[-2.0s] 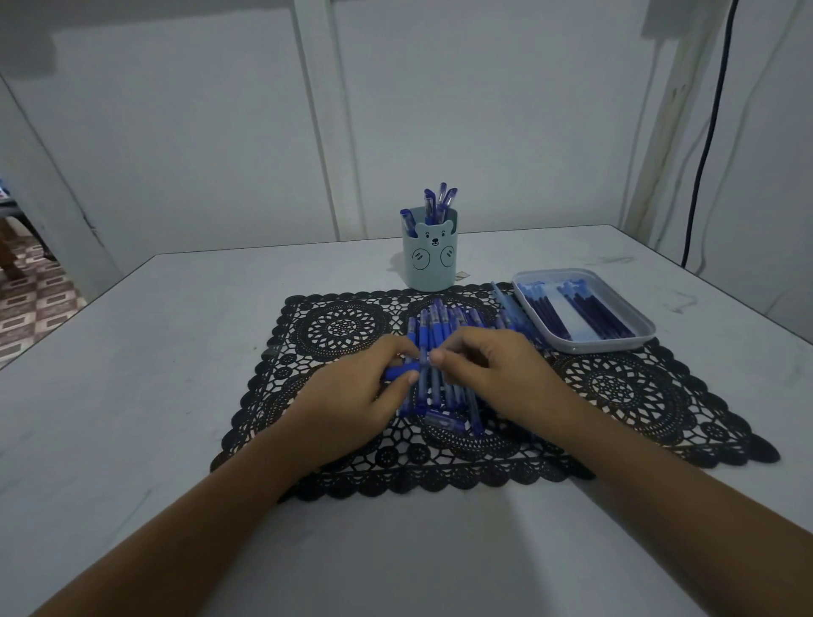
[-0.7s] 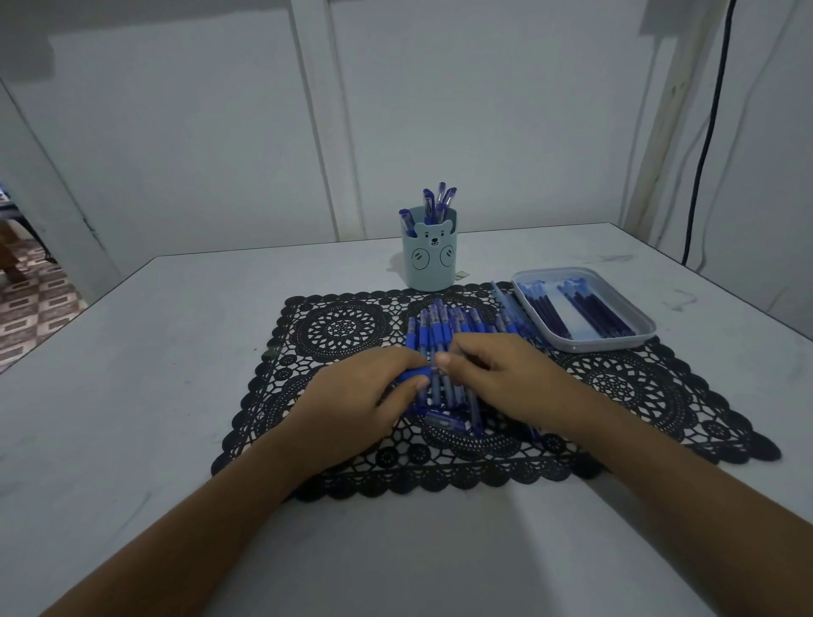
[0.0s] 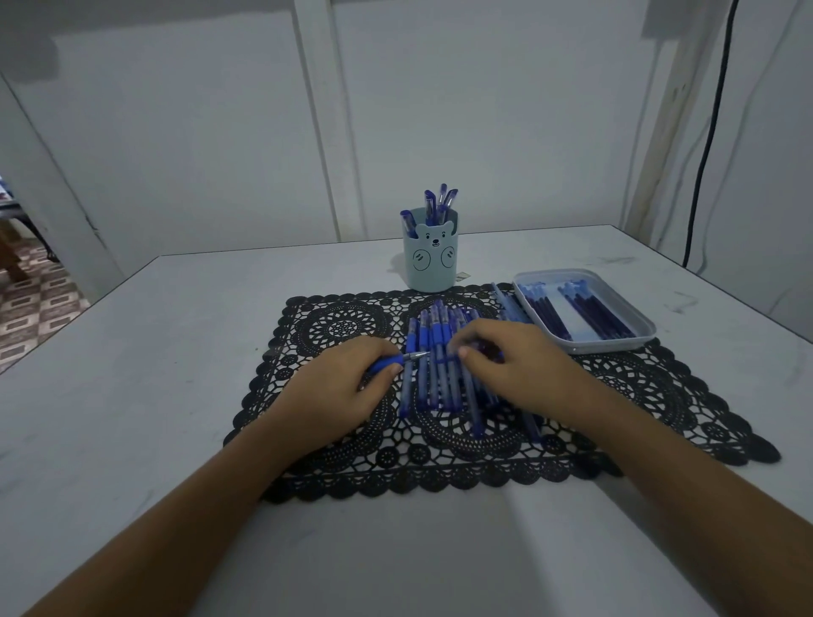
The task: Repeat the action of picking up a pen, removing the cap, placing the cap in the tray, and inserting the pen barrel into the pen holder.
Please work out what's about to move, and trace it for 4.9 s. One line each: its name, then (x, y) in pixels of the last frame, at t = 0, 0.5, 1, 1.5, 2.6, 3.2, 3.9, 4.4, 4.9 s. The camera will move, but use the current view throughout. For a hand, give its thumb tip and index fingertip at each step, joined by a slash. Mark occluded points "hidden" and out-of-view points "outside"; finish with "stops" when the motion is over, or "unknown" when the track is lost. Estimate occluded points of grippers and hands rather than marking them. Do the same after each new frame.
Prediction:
blue gel pen: (377, 366) (382, 364) (393, 369) (397, 264) (423, 210) stops
clear blue pen cap: (462, 352) (452, 344) (433, 360) (420, 241) hidden hidden hidden hidden hidden
left hand: (402, 364)/(406, 355) (407, 362)/(413, 352) (415, 362)/(425, 379) (406, 253)/(410, 251) (407, 295)/(404, 297) (408, 357)/(396, 355) (413, 366)/(417, 349) (419, 374)/(421, 373) (416, 369)/(408, 369)
right hand: (454, 346)/(443, 349) (448, 337)/(443, 340) (430, 354)/(420, 352) (463, 340)/(460, 304) (461, 342)/(453, 311) (462, 344)/(454, 314) (428, 378)/(427, 360) (424, 382)/(418, 378) (421, 373)/(424, 383)

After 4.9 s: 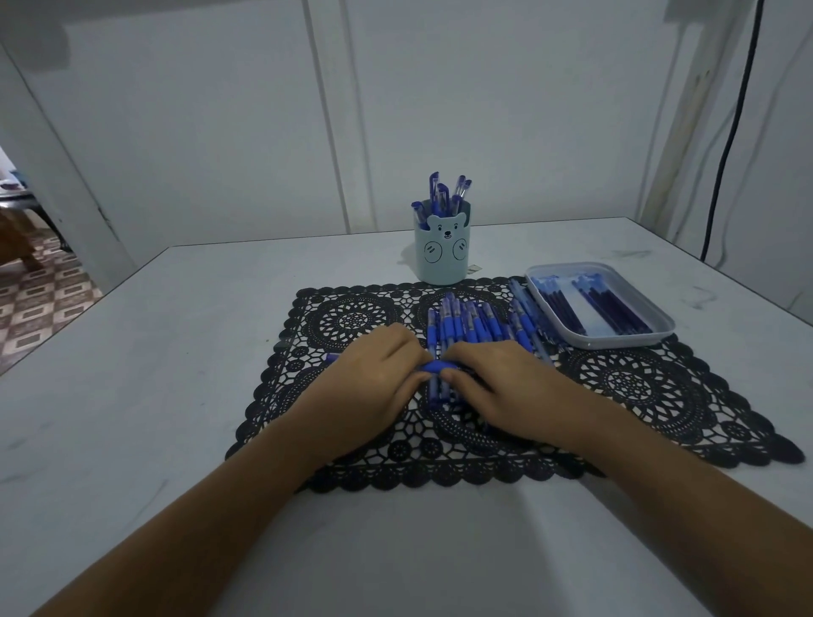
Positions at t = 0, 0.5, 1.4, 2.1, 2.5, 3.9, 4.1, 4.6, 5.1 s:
blue gel pen: (413, 365) (412, 361) (415, 362) (411, 356) (415, 359) (370, 345) (373, 346) (378, 349) (379, 352)
clear blue pen cap: hidden (465, 361) (457, 420) stops
silver pen tip: hidden hidden (463, 357) (459, 345) (460, 352) (447, 411) stops
empty clear pen refill: hidden hidden hidden hidden hidden (555, 281) (529, 298) (509, 306) (509, 306)
left hand: (429, 363)/(420, 362) (424, 362)/(420, 357) (424, 362)/(427, 351) (420, 355)/(428, 348) (421, 360)/(429, 354) (384, 342)/(388, 337) (389, 342)/(391, 337) (387, 344)/(395, 336) (390, 347)/(397, 340)
right hand: (433, 366)/(437, 377) (435, 362)/(438, 356) (451, 327)/(487, 376) (443, 345)/(451, 349) (448, 334)/(456, 367) (583, 270)/(584, 286) (554, 294)/(563, 302) (592, 293)/(602, 305) (565, 316)/(583, 333)

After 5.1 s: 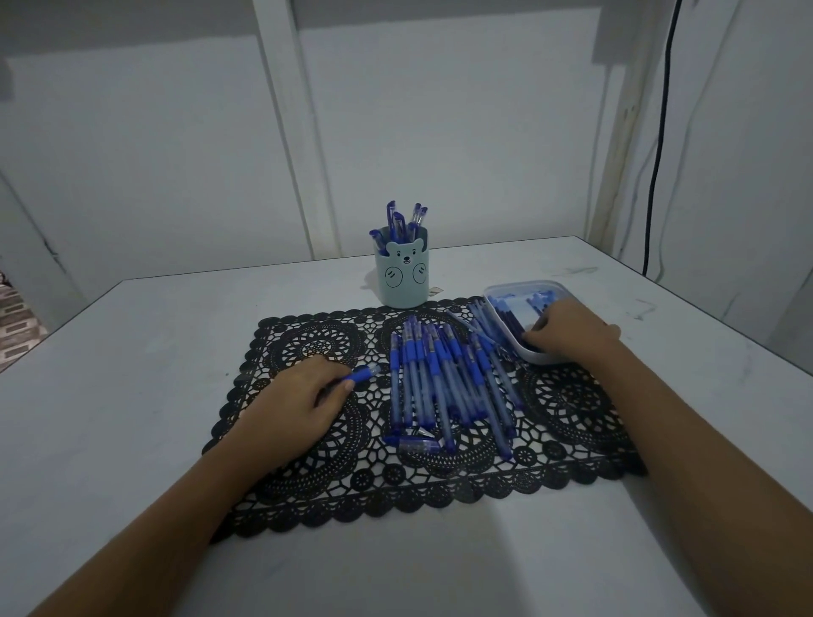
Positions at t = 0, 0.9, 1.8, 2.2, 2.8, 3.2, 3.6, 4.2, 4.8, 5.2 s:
blue gel pen: (340, 380) (339, 376) (329, 372) (329, 373) (369, 404) (357, 391) (346, 384) (347, 385) (370, 397) (371, 401)
silver pen tip: (412, 435) (412, 435) hidden hidden hidden hidden (422, 432) (413, 367) (412, 384) (423, 386)
blue ink refill: (539, 321) (502, 275) (414, 344) (411, 355) (404, 391) hidden hidden hidden hidden hidden
left hand: (352, 375)/(359, 367) (348, 374)/(358, 366) (350, 368)/(365, 344) (350, 368)/(367, 349) (386, 406)/(404, 379) (379, 390)/(392, 369) (367, 383)/(379, 359) (367, 386)/(381, 364) (390, 400)/(405, 375) (390, 403)/(406, 381)
right hand: (522, 333)/(539, 349) (531, 291)/(530, 295) (459, 334)/(456, 335) (456, 353)/(452, 357) (402, 389)/(398, 390) (422, 334)/(402, 307) (419, 434)/(395, 422) (425, 364)/(405, 370) (401, 362)/(417, 401) (400, 383)/(411, 397)

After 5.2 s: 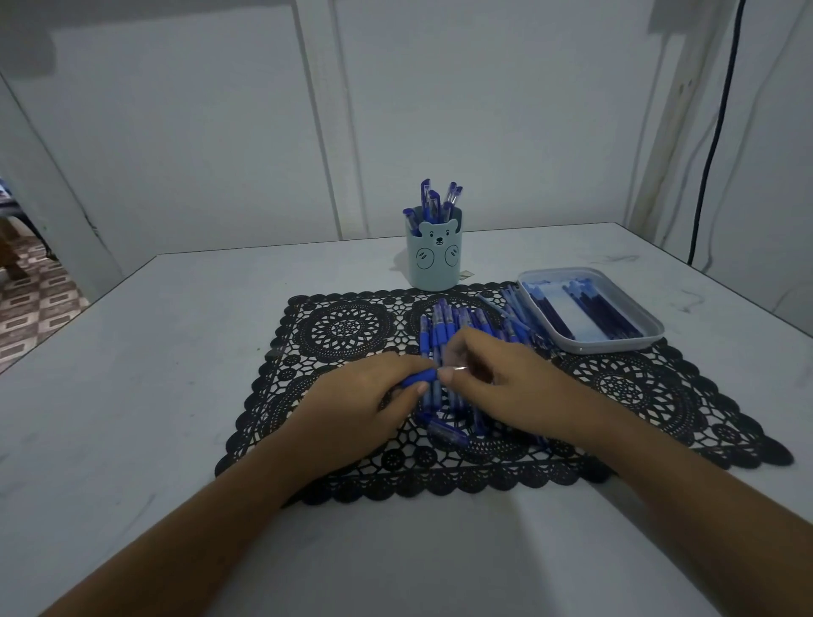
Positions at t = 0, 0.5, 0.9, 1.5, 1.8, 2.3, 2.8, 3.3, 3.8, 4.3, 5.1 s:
blue gel pen: (404, 382) (405, 382) (410, 383) (381, 361) (390, 369) (401, 377) (398, 262) (412, 175) (434, 207) stops
blue gel pen: (424, 357) (424, 357) (424, 357) (424, 357) (424, 357) (424, 357) (424, 357) (424, 357) (424, 357) (426, 364) (393, 379)
clear blue pen cap: (447, 433) (447, 433) (447, 433) (443, 420) (465, 356) (444, 363) (432, 237) (405, 144) (435, 191) stops
silver pen tip: (456, 369) (457, 369) (442, 360) (421, 347) (432, 357) hidden hidden hidden hidden hidden hidden
left hand: (424, 384)/(439, 363) (426, 384)/(441, 362) (428, 382)/(444, 364) (400, 363)/(408, 340) (408, 371)/(421, 353) (422, 374)/(429, 388) (416, 259)/(423, 246) (411, 166)/(409, 167) (395, 191)/(400, 184) (431, 346)/(419, 338) (415, 361)/(392, 371)
right hand: (435, 364)/(445, 380) (437, 365)/(448, 379) (436, 363)/(459, 388) (424, 411)/(434, 404) (456, 349)/(442, 352) (437, 366)/(430, 363) (475, 318)/(468, 285) (462, 341)/(453, 306) (461, 344)/(452, 309) (470, 338)/(459, 320) (522, 314)/(532, 325)

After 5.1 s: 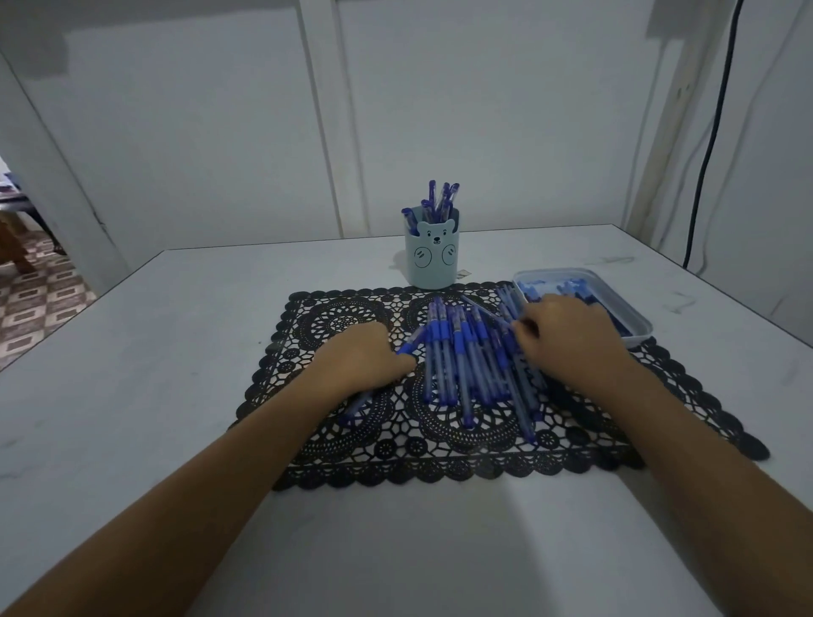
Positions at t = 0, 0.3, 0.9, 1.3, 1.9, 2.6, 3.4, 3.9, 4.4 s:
blue gel pen: (386, 373) (364, 355) (377, 332) (388, 336) (367, 328) (368, 329) (374, 324) (404, 340) (410, 355)
clear blue pen cap: (418, 336) (388, 311) (395, 295) (405, 298) (381, 292) (385, 293) (393, 289) (446, 342) hidden
empty clear pen refill: (486, 313) (486, 313) (475, 309) (448, 309) (447, 308) (501, 315) hidden hidden (483, 318)
bunch of blue pens: (473, 360) (473, 360) (442, 357) (418, 356) stops
left hand: (409, 356)/(386, 366) (376, 332)/(375, 343) (387, 319)/(386, 331) (396, 326)/(401, 333) (375, 318)/(381, 323) (376, 319)/(381, 319) (381, 318)/(392, 321) (405, 342)/(411, 333) (416, 356)/(420, 352)
right hand: (513, 312)/(523, 324) (498, 344)/(522, 353) (470, 354)/(461, 334) (442, 367)/(430, 339) (452, 296)/(468, 315) (513, 321)/(520, 325) (522, 327)/(515, 321) (441, 347)/(441, 318) (433, 358)/(435, 357)

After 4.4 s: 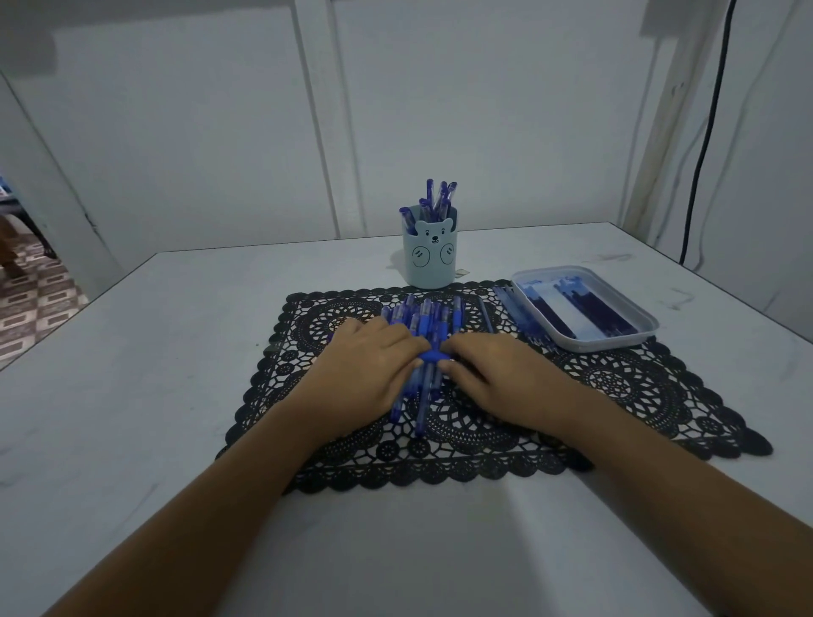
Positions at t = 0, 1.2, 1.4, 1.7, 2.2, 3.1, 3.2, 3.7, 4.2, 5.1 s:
blue gel pen: (413, 355) (396, 336) (410, 341) (418, 350) (411, 347) (383, 342) (386, 343) (402, 351) (363, 329) (374, 335)
clear blue pen cap: hidden (464, 378) (476, 401) stops
silver pen tip: hidden (444, 327) (461, 335) (458, 342) (459, 338) (457, 372) (449, 406) hidden hidden hidden
empty clear pen refill: (486, 318) (486, 318) (486, 318) (486, 318) (486, 318) (486, 318) (486, 318) (486, 318) (486, 318) (503, 318)
empty clear pen refill: hidden hidden hidden hidden hidden (428, 331) (431, 331) (445, 342) (513, 290) (505, 305)
left hand: (418, 356)/(422, 352) (404, 336)/(406, 330) (416, 347)/(417, 336) (428, 349)/(439, 336) (418, 344)/(426, 345) (387, 336)/(401, 332) (388, 336)/(403, 331) (410, 344)/(421, 339) (370, 323)/(380, 314) (380, 331)/(390, 320)
right hand: (435, 357)/(436, 357) (449, 383)/(451, 366) (467, 298)/(474, 344) (448, 321)/(468, 369) (447, 350)/(450, 337) (448, 375)/(451, 374) (441, 411)/(444, 402) (445, 341)/(438, 341) (546, 284)/(547, 295) (493, 329)/(495, 325)

